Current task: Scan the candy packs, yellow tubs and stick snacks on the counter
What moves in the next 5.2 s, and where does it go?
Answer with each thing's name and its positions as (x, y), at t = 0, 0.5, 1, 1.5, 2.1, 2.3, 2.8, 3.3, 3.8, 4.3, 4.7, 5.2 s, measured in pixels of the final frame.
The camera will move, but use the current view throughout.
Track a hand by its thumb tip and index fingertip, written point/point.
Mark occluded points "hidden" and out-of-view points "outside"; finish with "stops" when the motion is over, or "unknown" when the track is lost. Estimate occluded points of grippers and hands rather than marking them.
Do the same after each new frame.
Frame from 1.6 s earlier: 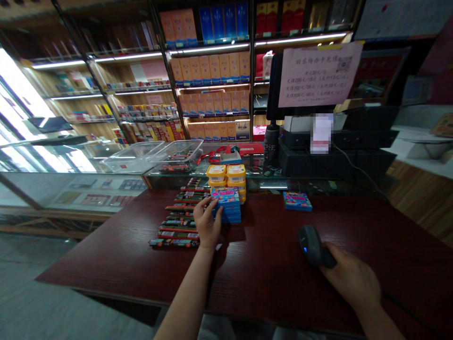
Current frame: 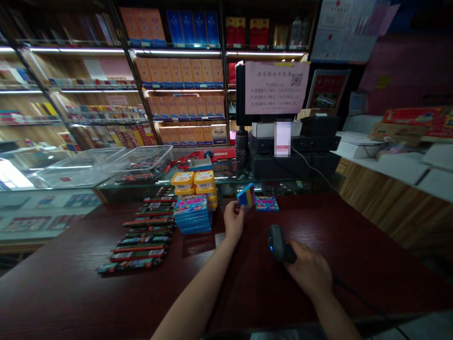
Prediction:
blue and pink candy pack: (246, 196) (236, 209) (236, 210) (236, 210) (213, 184) (191, 195) (192, 205) (193, 204) (194, 205) (193, 204) stops
left hand: (245, 206)/(243, 205) (243, 219)/(236, 214) (244, 219)/(236, 215) (244, 220)/(236, 215) (200, 198)/(200, 192) (185, 205)/(191, 198) (190, 218)/(195, 210) (208, 214)/(188, 200) (206, 212)/(190, 201) (205, 211)/(198, 204) (232, 217)/(233, 207) (265, 218)/(268, 207)
right hand: (290, 254)/(286, 245) (284, 263)/(282, 248) (282, 266)/(283, 258) (290, 251)/(289, 244) (290, 255)/(289, 249) (290, 255)/(290, 250) (291, 256)/(290, 250) (290, 257)/(290, 250) (291, 257)/(290, 249) (290, 256)/(289, 250) (290, 254)/(288, 247) (291, 255)/(287, 245)

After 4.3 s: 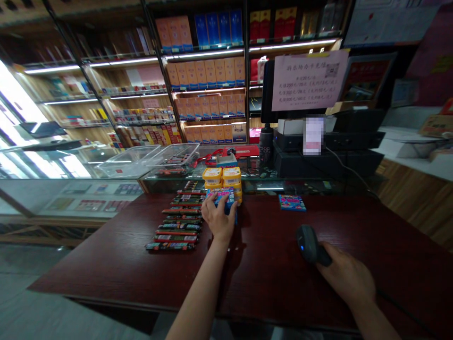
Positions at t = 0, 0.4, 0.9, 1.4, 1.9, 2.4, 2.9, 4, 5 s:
blue and pink candy pack: (292, 202) (292, 202) (292, 202) (291, 199) (290, 199) (266, 205) (261, 206) (242, 177) (221, 193)
left hand: (235, 203)/(228, 196) (260, 210)/(262, 201) (291, 215)/(294, 204) (282, 204)/(282, 203) (301, 208)/(288, 197) (255, 202)/(261, 201) (261, 210)/(255, 204) (238, 190)/(237, 184) (222, 204)/(222, 198)
right hand: (321, 255)/(319, 249) (321, 253)/(318, 246) (321, 253)/(316, 244) (320, 254)/(316, 245) (320, 252)/(315, 245) (320, 254)/(317, 246) (306, 263)/(306, 255) (321, 256)/(316, 243) (321, 256)/(320, 245)

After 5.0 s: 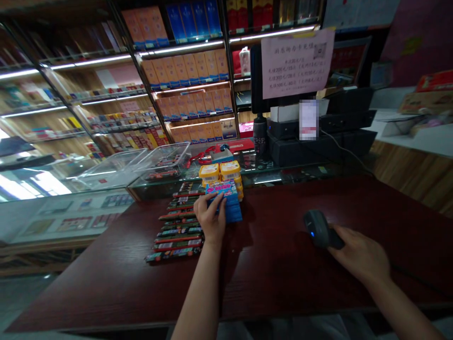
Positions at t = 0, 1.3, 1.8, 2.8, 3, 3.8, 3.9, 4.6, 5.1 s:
dark gray handheld barcode scanner: (320, 230) (314, 232) (320, 221) (315, 219) (315, 219) (321, 227) stops
blue and pink candy pack: (221, 190) (237, 188) (275, 183) (266, 189) (268, 189) (277, 202) (278, 203) (290, 184) (295, 183)
left hand: (223, 201)/(223, 194) (227, 196)/(229, 192) (267, 191)/(261, 192) (264, 199)/(258, 199) (265, 199)/(259, 200) (275, 213)/(273, 205) (272, 212)/(272, 206) (282, 192)/(281, 190) (284, 192)/(286, 188)
right hand: (331, 239)/(328, 229) (326, 240)/(320, 231) (324, 234)/(322, 224) (313, 231)/(310, 222) (322, 230)/(321, 224) (336, 236)/(329, 225) stops

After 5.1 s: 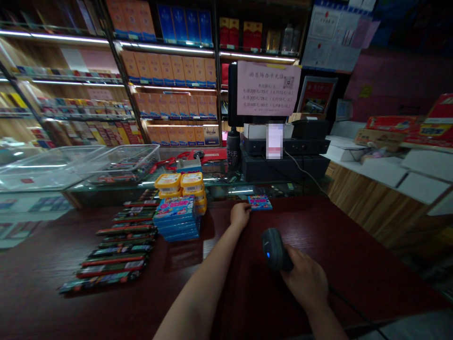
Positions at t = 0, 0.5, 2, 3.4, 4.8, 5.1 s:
blue and pink candy pack: (174, 208) (174, 208) (225, 217) (246, 203) (259, 198) (259, 202)
left hand: (250, 210)/(252, 206) (212, 215)/(216, 204) (218, 223)/(215, 222) (239, 209)/(243, 207) (251, 208)/(256, 208) (249, 219)/(255, 212)
right hand: (285, 261)/(281, 248) (286, 263)/(283, 251) (265, 267)/(266, 256) (286, 261)/(283, 250) stops

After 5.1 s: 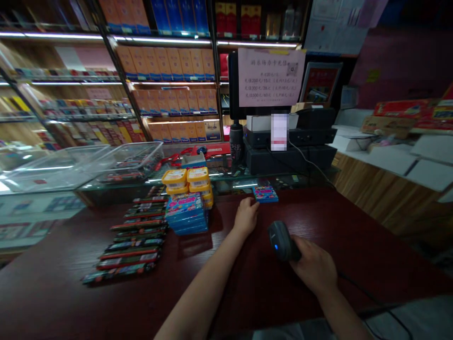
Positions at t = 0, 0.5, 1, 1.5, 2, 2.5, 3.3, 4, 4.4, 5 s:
blue and pink candy pack: (184, 204) (184, 206) (213, 209) (232, 207) (231, 207) (231, 207) (265, 190) stops
left hand: (255, 211)/(260, 204) (197, 219)/(200, 200) (204, 222)/(212, 212) (232, 212)/(228, 211) (232, 214)/(228, 210) (236, 216)/(228, 210) (260, 196)/(260, 197) (257, 198)/(256, 197) (256, 198)/(259, 195) (235, 212)/(242, 203)
right hand: (295, 251)/(288, 240) (294, 255)/(289, 244) (293, 256)/(288, 244) (292, 255)/(286, 242) (271, 252)/(270, 239) (288, 252)/(286, 242) (295, 254)/(290, 241) (296, 254)/(289, 241) (295, 253)/(289, 240) (297, 257)/(289, 246)

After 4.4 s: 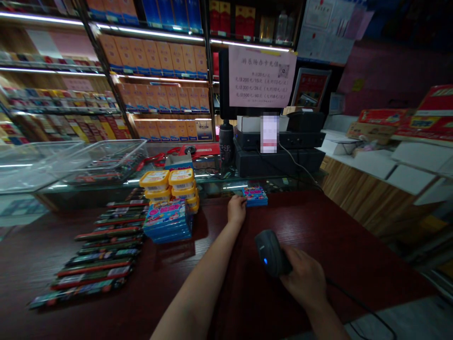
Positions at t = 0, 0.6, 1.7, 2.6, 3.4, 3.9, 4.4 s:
blue and pink candy pack: (166, 212) (166, 212) (209, 211) (217, 215) (217, 216) (252, 192) (257, 192)
left hand: (245, 203)/(249, 200) (221, 220)/(229, 210) (194, 228)/(191, 224) (212, 222)/(207, 220) (219, 221)/(208, 216) (242, 202)/(247, 200) (257, 205)/(259, 201)
right hand: (283, 263)/(277, 249) (285, 268)/(277, 255) (284, 272)/(275, 258) (261, 278)/(262, 267) (284, 264)/(279, 253) (281, 264)/(276, 252) (283, 265)/(275, 253)

